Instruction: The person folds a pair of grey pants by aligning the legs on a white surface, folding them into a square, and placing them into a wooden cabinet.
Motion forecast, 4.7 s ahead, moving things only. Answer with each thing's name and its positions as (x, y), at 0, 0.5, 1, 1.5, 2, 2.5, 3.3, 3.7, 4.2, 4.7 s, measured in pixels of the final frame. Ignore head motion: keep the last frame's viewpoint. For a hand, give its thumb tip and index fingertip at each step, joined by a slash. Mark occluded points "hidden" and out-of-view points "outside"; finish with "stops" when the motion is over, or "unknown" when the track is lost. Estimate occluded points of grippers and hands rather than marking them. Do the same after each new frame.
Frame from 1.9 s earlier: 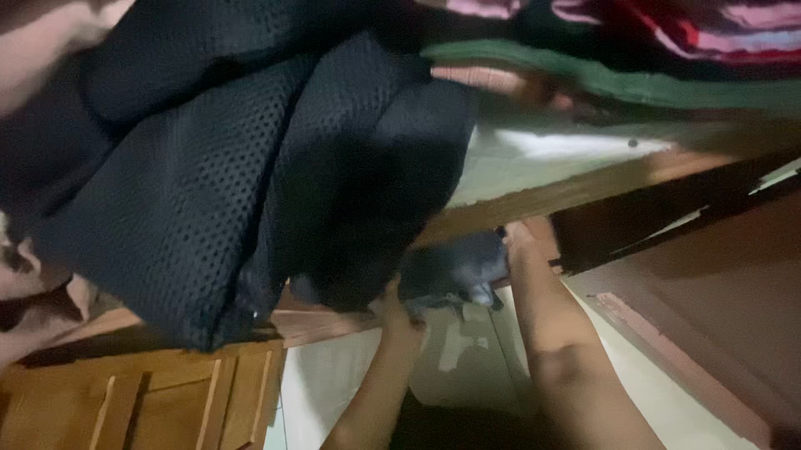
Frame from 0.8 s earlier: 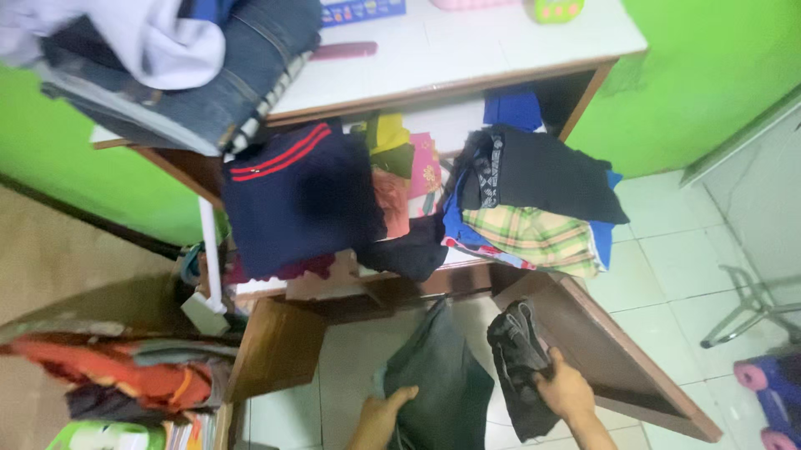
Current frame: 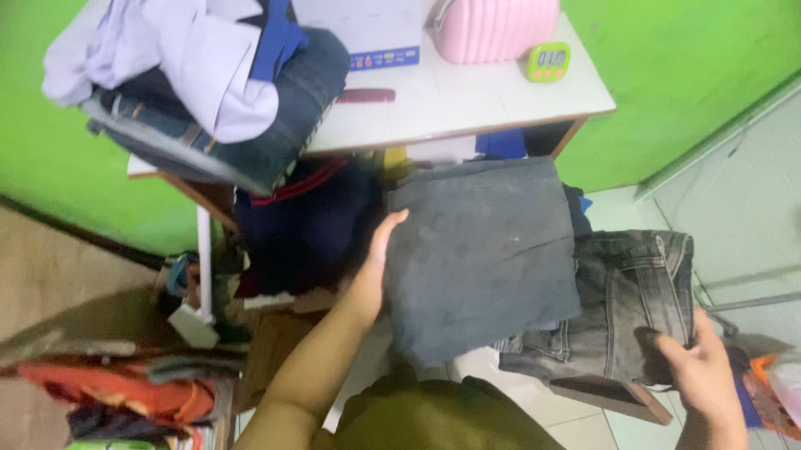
faded grey jeans: (613, 310) (598, 267) (594, 248) (474, 219) (473, 198) (475, 195) stops
plain dark grey folded pants: (482, 256) (492, 200) (468, 201) hidden hidden hidden hidden hidden hidden hidden
left hand: (404, 217)/(423, 227) (435, 157)/(461, 161) (421, 179)/(409, 175) (429, 218)/(414, 207) (425, 194)/(404, 168) (480, 230)/(470, 198) (443, 333)/(459, 314) (356, 445)/(388, 417) (419, 429)/(447, 397) (508, 355)/(517, 331)
right hand: (655, 338)/(664, 309) (635, 301)/(653, 275) (678, 284)/(677, 237) (513, 232)/(525, 211) (509, 205)/(540, 178) (488, 226)/(501, 194) (527, 300)/(540, 279) (503, 342)/(511, 322) (534, 363)/(538, 347) (559, 350)/(560, 336)

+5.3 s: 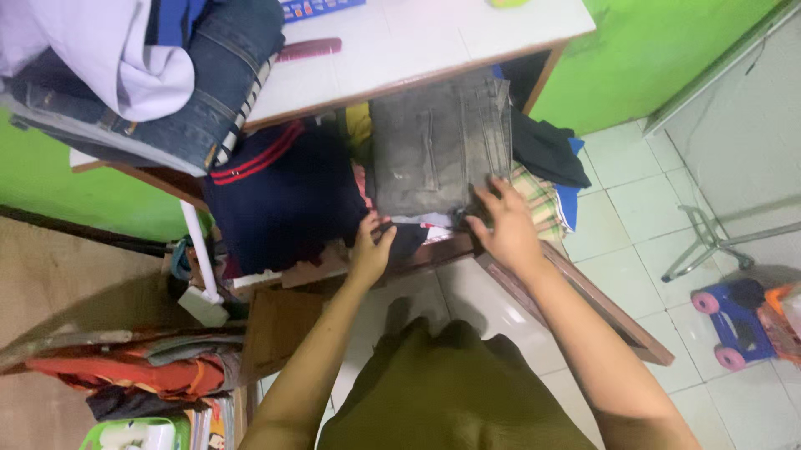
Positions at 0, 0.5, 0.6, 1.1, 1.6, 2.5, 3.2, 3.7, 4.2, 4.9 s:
faded grey jeans: (441, 144) (432, 142) (430, 143) (435, 141) (430, 144) (430, 152) (438, 176) (427, 157) (405, 159) (396, 162)
left hand: (393, 229)/(376, 212) (394, 203)/(384, 204) (392, 199)/(379, 202) (408, 214)/(415, 173) (417, 220)/(409, 173) (426, 200)/(427, 176) (332, 223)/(343, 233) (315, 204)/(306, 197) (301, 209)/(293, 198) (305, 174)/(267, 152)
right hand: (472, 222)/(479, 188) (458, 191)/(460, 184) (461, 187)/(461, 182) (491, 187)/(520, 176) (482, 195)/(493, 192) (470, 172)/(484, 172) (551, 190)/(560, 181) (546, 151)/(546, 141) (510, 162)/(539, 132) (480, 179)/(475, 160)

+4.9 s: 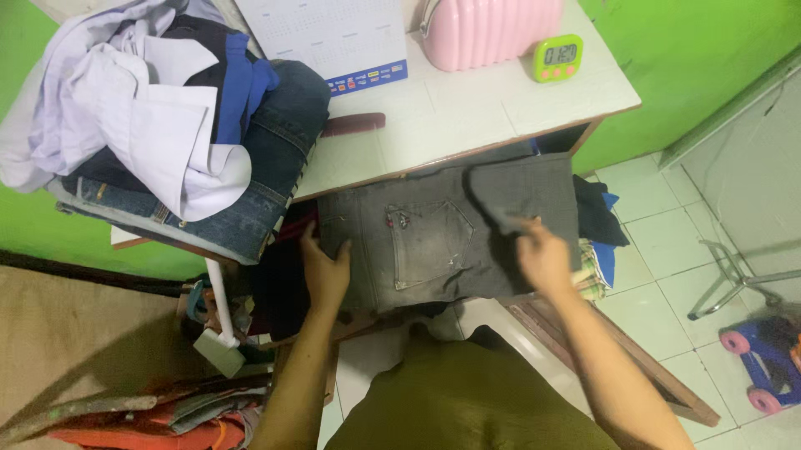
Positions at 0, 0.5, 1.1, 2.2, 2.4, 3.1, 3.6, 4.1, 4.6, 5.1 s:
faded grey jeans: (448, 235) (496, 214) (502, 214) (500, 211) (502, 209) (446, 231) (441, 228) (453, 229) (451, 233) (457, 227)
left hand: (349, 241)/(311, 220) (487, 301)/(497, 266) (478, 284)/(486, 281) (484, 271)/(481, 259) (480, 272)/(484, 258) (453, 224)/(477, 236) (483, 247)/(471, 237) (474, 232)/(464, 229) (480, 247)/(462, 228) (465, 266)/(461, 236)
right hand: (525, 241)/(518, 221) (684, 212)/(685, 196) (691, 216)/(699, 200) (697, 216)/(706, 197) (711, 214)/(726, 193) (490, 290)/(494, 247) (568, 225)/(568, 217) (601, 222)/(569, 228) (580, 235)/(574, 222) (571, 244)/(575, 211)

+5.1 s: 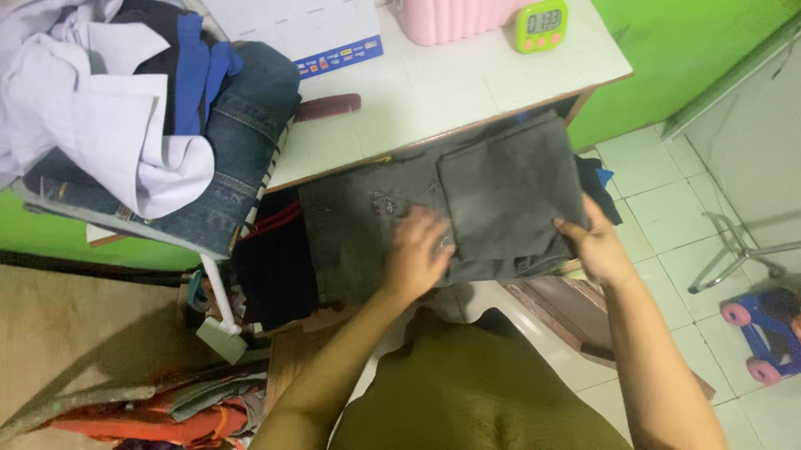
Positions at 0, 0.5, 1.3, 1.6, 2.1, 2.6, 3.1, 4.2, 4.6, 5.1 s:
faded grey jeans: (441, 210) (452, 206) (515, 197) (519, 206) (499, 210) (493, 214) (482, 216) (483, 213) (485, 212) (486, 218)
left hand: (450, 250)/(445, 219) (353, 262)/(327, 251) (554, 222)/(549, 204) (488, 219)/(462, 186) (444, 200)/(438, 191) (453, 176)/(445, 146) (436, 172)/(428, 170) (458, 180)/(451, 143) (452, 168)/(438, 154) (445, 161)/(433, 160)
right hand: (556, 223)/(561, 190) (563, 214)/(583, 177) (579, 224)/(573, 196) (562, 229)/(570, 206) (556, 220)/(553, 206) (541, 182)/(544, 149) (533, 158)/(533, 142) (484, 201)/(493, 168) (521, 160)/(559, 128) (528, 148)/(551, 133)

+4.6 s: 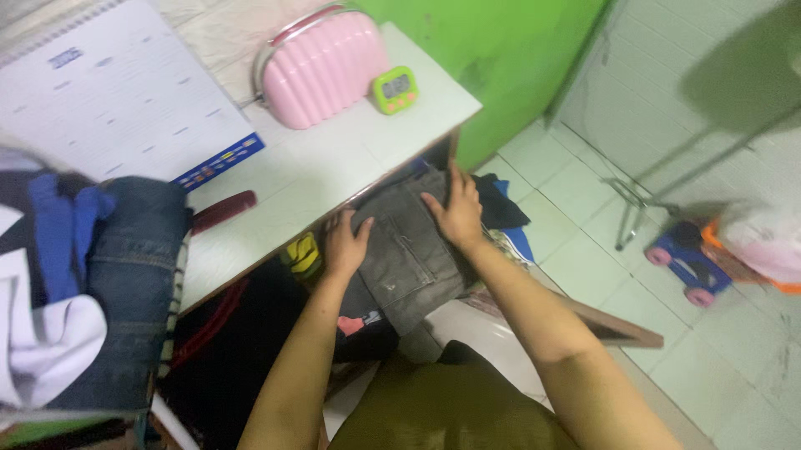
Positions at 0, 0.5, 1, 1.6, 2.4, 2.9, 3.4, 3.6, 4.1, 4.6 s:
faded grey jeans: (411, 250) (413, 256) (405, 252) (428, 252) (411, 258) (408, 249) (395, 246) stops
left hand: (368, 218)/(352, 208) (359, 215)/(349, 216) (383, 224)/(363, 197) (391, 227)/(359, 211) (372, 288)/(349, 280) (359, 252)/(348, 247) (356, 258)/(317, 244) (396, 258)/(380, 226) (387, 254)/(371, 226) (378, 273)/(364, 246)
right hand: (425, 196)/(447, 160) (428, 183)/(444, 165) (413, 256)/(405, 226) (484, 271)/(494, 259) (452, 220)/(452, 212) (452, 228)/(457, 224) (438, 222)/(445, 197) (400, 244)/(394, 216) (411, 233)/(410, 197) (426, 245)/(424, 213)

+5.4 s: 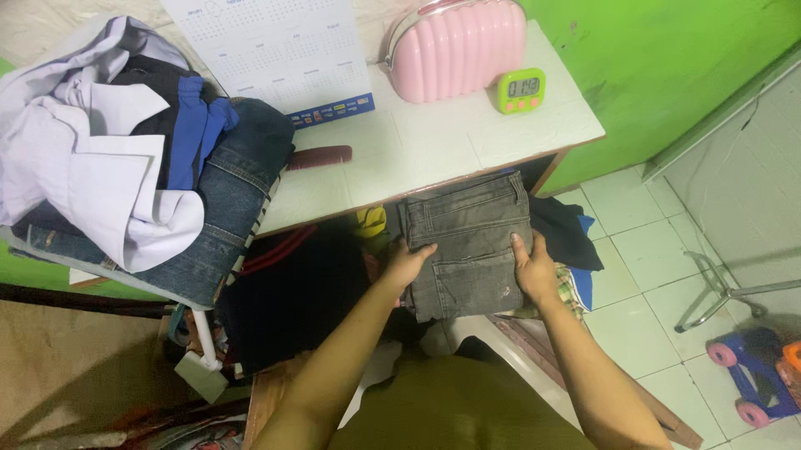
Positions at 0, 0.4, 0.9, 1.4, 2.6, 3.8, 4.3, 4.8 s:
faded grey jeans: (467, 247) (467, 249) (465, 246) (471, 251) (466, 244) (473, 305) (459, 364) (480, 423)
left hand: (437, 244)/(404, 234) (439, 242)/(403, 233) (430, 238)/(415, 248) (426, 236)/(407, 238) (413, 243)/(406, 239) (425, 314)/(426, 311) (405, 352)/(408, 327) (439, 393)/(444, 397)
right hand: (515, 236)/(530, 227) (515, 237)/(530, 231) (512, 234)/(532, 237) (519, 201)/(530, 215) (519, 219)/(518, 220) (520, 295)/(507, 292) (518, 349)/(499, 342) (528, 432)/(514, 414)

